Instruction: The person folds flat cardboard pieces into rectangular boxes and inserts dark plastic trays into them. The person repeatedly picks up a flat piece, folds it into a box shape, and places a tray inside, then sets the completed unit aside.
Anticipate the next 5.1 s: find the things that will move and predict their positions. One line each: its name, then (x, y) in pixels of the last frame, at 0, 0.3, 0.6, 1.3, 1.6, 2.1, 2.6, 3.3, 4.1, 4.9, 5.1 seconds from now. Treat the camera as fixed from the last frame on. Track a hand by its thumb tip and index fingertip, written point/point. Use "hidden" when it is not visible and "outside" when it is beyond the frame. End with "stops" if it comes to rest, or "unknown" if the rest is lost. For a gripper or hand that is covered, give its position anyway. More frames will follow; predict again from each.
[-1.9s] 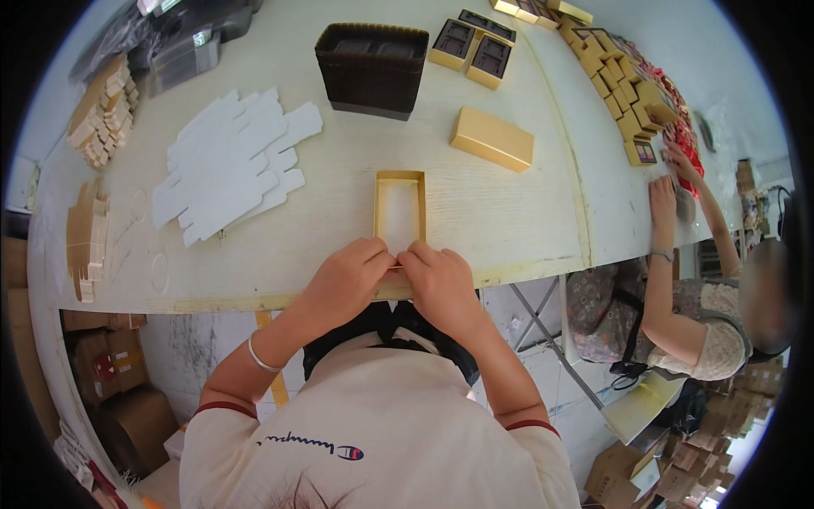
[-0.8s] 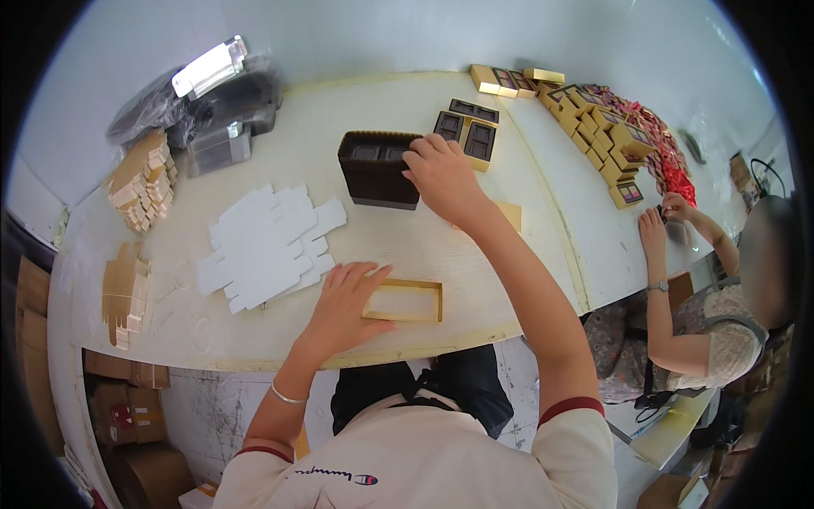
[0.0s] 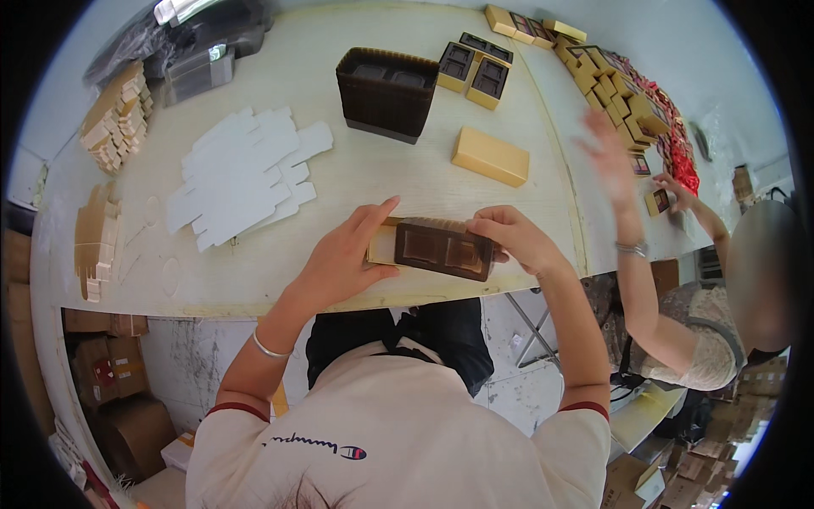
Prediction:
gold cardboard box: (410, 244) (430, 254) (432, 258) (508, 247) (433, 248) (492, 164) (369, 114) hidden hidden hidden hidden
dark plastic tray: (443, 249) (434, 247) (447, 253) (498, 241) (439, 242) (489, 155) (376, 107) hidden hidden hidden hidden
gold cardboard box: hidden hidden hidden hidden hidden hidden (244, 181) (248, 216) (426, 232) (433, 251) (442, 240)
left hand: (390, 274)/(395, 201) (390, 275)/(399, 218) (393, 279)/(405, 211) (381, 263)/(402, 202) (395, 272)/(401, 216) (299, 443)/(364, 359) unknown
right hand: (464, 221)/(471, 243) (450, 238)/(451, 202) (445, 270)/(434, 249) (420, 284)/(421, 245) (429, 274)/(427, 246) (525, 194)/(532, 163) (269, 235)/(250, 204) (313, 241)/(308, 232) (455, 292)/(445, 277) (442, 289)/(448, 283) (440, 275)/(439, 264)

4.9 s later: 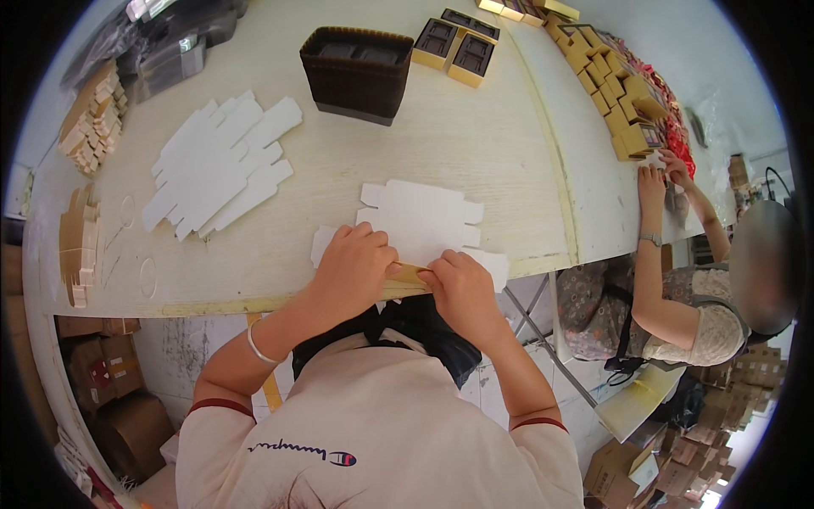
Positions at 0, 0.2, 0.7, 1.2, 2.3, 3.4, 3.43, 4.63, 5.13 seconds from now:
gold cardboard box: (413, 239) (422, 229) (415, 257) (413, 241) (427, 230) (395, 220) (394, 221) (399, 208) (389, 228)
left hand: (389, 270)/(389, 261) (400, 269)/(397, 238) (375, 233)/(375, 220) (381, 219)/(381, 213) (408, 275)/(404, 255) (391, 268)/(386, 265) (393, 267)/(387, 264) (362, 266)/(359, 242) (372, 284)/(368, 258)
right hand: (424, 279)/(430, 273) (421, 265)/(421, 253) (445, 305)/(432, 286) (420, 279)/(421, 248) (412, 294)/(408, 261) (424, 294)/(406, 257) (422, 292)/(405, 258) (431, 241)/(436, 227) (426, 272)/(412, 255)

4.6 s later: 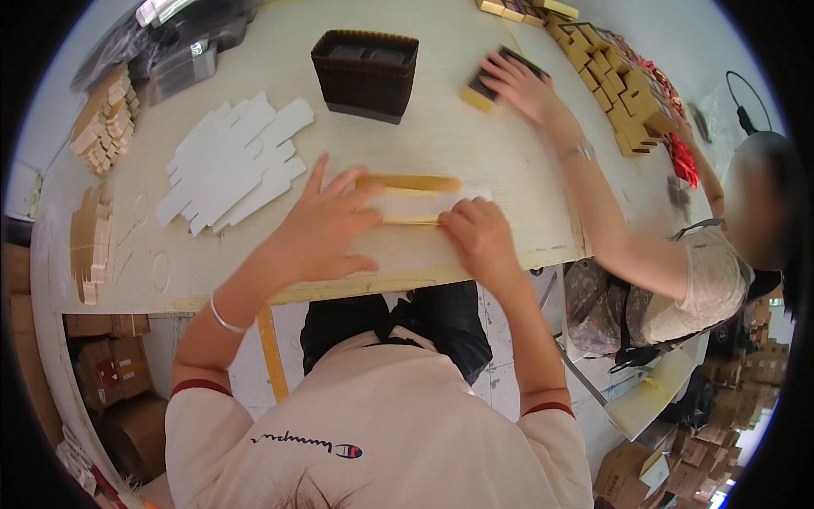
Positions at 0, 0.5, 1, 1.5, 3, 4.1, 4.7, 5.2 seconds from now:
gold cardboard box: (407, 202) (399, 222) (398, 218) (401, 215) (392, 232) (407, 235) (394, 243) (397, 243)
dark plastic tray: hidden hidden hidden hidden (369, 52) (408, 227) (396, 239) (398, 238)
left hand: (372, 259)/(369, 235) (382, 277)/(378, 251) (400, 262)/(395, 257) (394, 245)/(399, 234) (364, 264)/(365, 205) (379, 262)/(382, 198) (382, 270)/(409, 210) (389, 271)/(399, 206)
right hand: (439, 234)/(443, 221) (435, 265)/(421, 248) (416, 266)/(411, 246) (413, 263)/(413, 243) (400, 63)/(406, 69) (443, 238)/(445, 214) (426, 268)/(419, 246) (409, 280)/(414, 223)

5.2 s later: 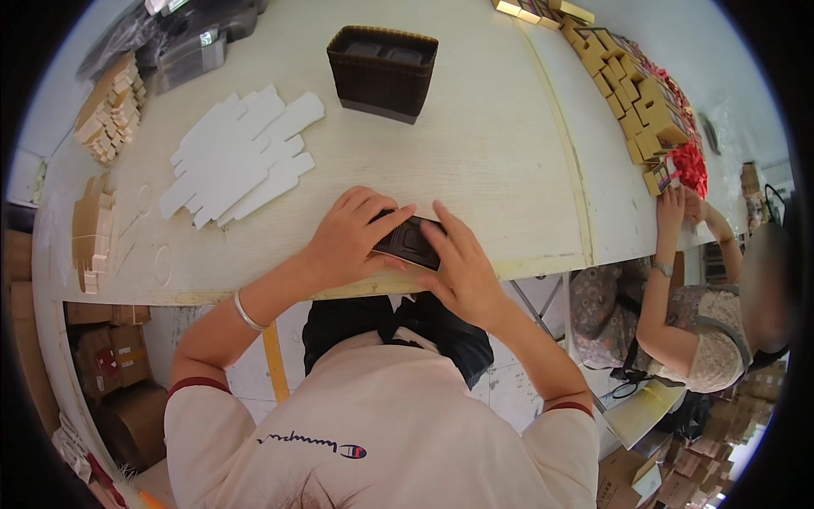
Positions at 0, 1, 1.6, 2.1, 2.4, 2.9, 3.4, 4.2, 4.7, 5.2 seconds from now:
gold cardboard box: (406, 242) (553, 106) (553, 106) (551, 102) stops
dark plastic tray: (407, 237) (559, 101) (559, 101) (553, 92) stops
gold cardboard box: hidden (243, 155) (395, 241) (392, 229) (391, 235) (396, 223) (408, 232) (425, 270) (430, 247) (421, 243)
left hand: (397, 271)/(411, 206) (238, 196)/(233, 182) (387, 291)/(393, 279) (392, 274)/(401, 262) (399, 281)/(409, 272) (404, 264)/(403, 249) (389, 284)/(387, 272) (380, 237)/(377, 228) (400, 230)/(404, 213) (397, 253)/(401, 234)
right hand: (417, 281)/(426, 224) (498, 185)/(504, 147) (420, 291)/(426, 263) (524, 85)/(555, 75) (519, 94)/(548, 81) (426, 292)/(424, 263) (434, 284)/(431, 277) (463, 300)/(462, 266) (442, 270)/(449, 257) (428, 285)/(433, 263)

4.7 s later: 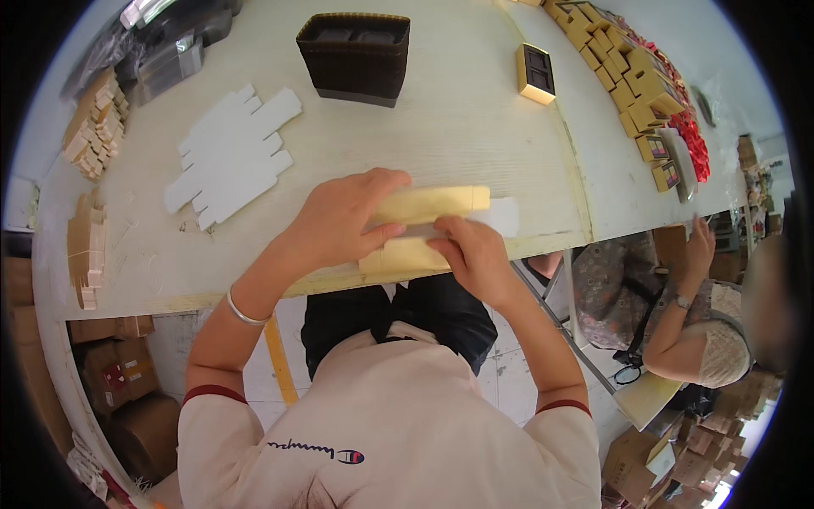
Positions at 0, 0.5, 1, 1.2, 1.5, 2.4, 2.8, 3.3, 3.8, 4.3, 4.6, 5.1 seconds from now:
gold cardboard box: (420, 233) (410, 229) (406, 233) (406, 232) (403, 221) (390, 211) (389, 211) (388, 202) (395, 204) (385, 214) (352, 222) (346, 233)
left hand: (386, 217)/(388, 199) (386, 241)/(388, 222) (388, 252)/(385, 236) (391, 247)/(384, 237) (394, 241)/(380, 231) (396, 265)/(389, 248) (391, 260)/(388, 249) (379, 248)/(381, 224) (362, 256)/(369, 251) (344, 264)/(330, 246) (360, 267)/(363, 236) (341, 279)/(331, 257)
right hand: (434, 256)/(440, 242) (420, 273)/(423, 250) (429, 247)/(433, 240) (432, 240)/(429, 236) (436, 237)/(424, 220) (403, 269)/(402, 250) (415, 290)/(392, 255) (398, 250)/(399, 229) (396, 267)/(390, 253) (450, 229)/(454, 230) (394, 282)/(378, 261) (398, 244)/(376, 236)

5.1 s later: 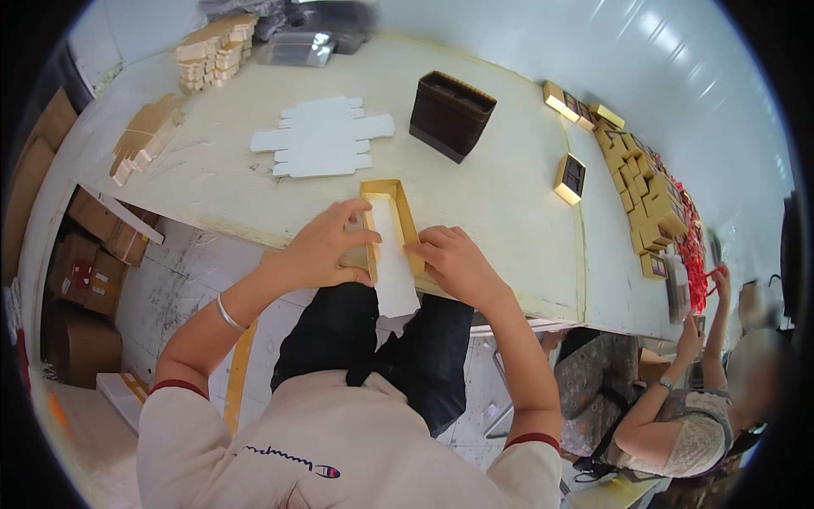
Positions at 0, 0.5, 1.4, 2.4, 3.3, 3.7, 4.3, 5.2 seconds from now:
gold cardboard box: (389, 237) (389, 209) (392, 199) (400, 217) (414, 214) (412, 220) (408, 223) (405, 233)
dark plastic tray: hidden hidden hidden hidden (461, 91) (467, 97) (457, 218) (411, 227)
left hand: (366, 274)/(369, 249) (389, 242)/(395, 215) (388, 211)/(394, 194) (381, 260)/(369, 237) (392, 242)/(401, 191) (387, 245)/(396, 189) (385, 247)/(396, 184) (391, 255)/(402, 191)
right hand: (425, 265)/(411, 250) (399, 236)/(401, 221) (406, 209)/(407, 201) (432, 201)/(435, 176) (479, 127)/(490, 112) (483, 118)/(494, 122) (481, 177)/(485, 197) (446, 256)/(440, 230)

